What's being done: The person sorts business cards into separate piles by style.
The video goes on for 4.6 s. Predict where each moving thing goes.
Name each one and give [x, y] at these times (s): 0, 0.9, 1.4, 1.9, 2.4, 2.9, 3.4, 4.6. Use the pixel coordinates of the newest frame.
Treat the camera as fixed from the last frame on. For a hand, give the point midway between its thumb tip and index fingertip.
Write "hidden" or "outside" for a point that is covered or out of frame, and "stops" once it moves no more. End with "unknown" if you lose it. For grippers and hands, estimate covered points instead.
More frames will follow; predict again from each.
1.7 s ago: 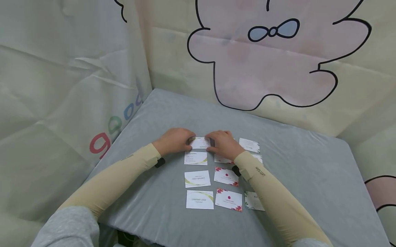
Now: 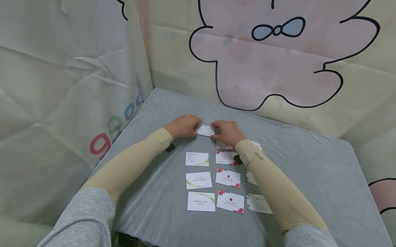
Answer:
white business card with yellow curves: [197, 159] [197, 157] [198, 156] [203, 137] [206, 130] stops
left hand: [201, 130] [192, 157] [192, 156] [197, 138] [200, 129] [201, 129] [202, 128] [196, 167]
right hand: [213, 131] [207, 159] [208, 158] [212, 138] [214, 131] [215, 132] [214, 131] [212, 169]

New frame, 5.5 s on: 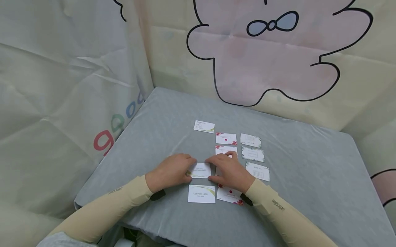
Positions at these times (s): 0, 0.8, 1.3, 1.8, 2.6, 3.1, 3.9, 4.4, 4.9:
white business card with yellow curves: [200, 170] [204, 134] [205, 128] stops
white business card with yellow curves: [202, 194] [202, 194] [202, 194] [202, 194] [202, 194] [202, 194] [201, 184] [202, 177] [201, 164]
left hand: [195, 171] [198, 135] [201, 126] [202, 125] [201, 123] [197, 140] [199, 181] [196, 178] [196, 163]
right hand: [209, 171] [211, 137] [213, 128] [213, 127] [212, 127] [212, 145] [209, 183] [209, 179] [209, 166]

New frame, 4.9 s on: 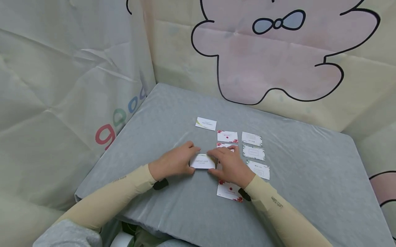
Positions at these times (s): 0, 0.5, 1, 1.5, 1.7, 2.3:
white business card with yellow curves: [203, 161] [204, 138] [207, 125] [208, 124] [208, 123] [201, 118]
left hand: [199, 160] [200, 139] [203, 122] [205, 120] [205, 120] [222, 131]
right hand: [211, 163] [212, 140] [214, 127] [216, 126] [216, 125] [231, 131]

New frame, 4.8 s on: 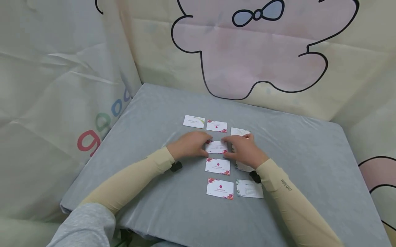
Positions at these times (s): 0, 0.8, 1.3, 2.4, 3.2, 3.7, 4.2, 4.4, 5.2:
business card with red flowers: [217, 147] [216, 145] [215, 141] [216, 126] stops
business card with red flowers: [218, 166] [218, 166] [218, 166] [218, 166] [218, 166] [218, 166] [218, 165] [218, 165] [217, 154]
left hand: [212, 148] [212, 144] [211, 140] [214, 124] [214, 124] [212, 152] [214, 164] [213, 163] [213, 152]
right hand: [225, 148] [226, 148] [226, 143] [227, 127] [225, 127] [229, 156] [226, 167] [226, 167] [226, 156]

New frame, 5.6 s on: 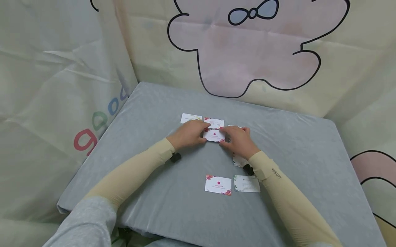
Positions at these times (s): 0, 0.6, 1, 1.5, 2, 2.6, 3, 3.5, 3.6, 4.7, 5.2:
business card with red flowers: [214, 135] [215, 123] [215, 123] [214, 123] [214, 123] [214, 123] [214, 123] [214, 123] [214, 123] [214, 123] hidden
business card with red flowers: [218, 185] [218, 185] [218, 185] [218, 185] [218, 185] [218, 185] [219, 184] [220, 183] [220, 183] [214, 142] [215, 122]
left hand: [210, 132] [212, 120] [211, 120] [212, 122] [212, 140] [216, 176] [214, 187] [213, 185] [214, 183] [212, 140] [212, 120]
right hand: [223, 137] [223, 124] [222, 123] [223, 124] [228, 142] [225, 179] [225, 185] [227, 185] [227, 184] [224, 144] [222, 123]

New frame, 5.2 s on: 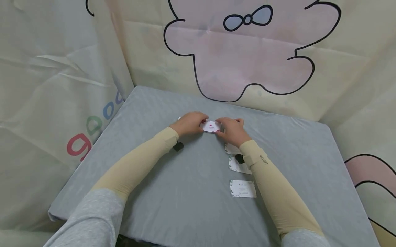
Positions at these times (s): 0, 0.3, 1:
left hand: [208, 124] [208, 124] [222, 128]
right hand: [218, 127] [219, 128] [233, 130]

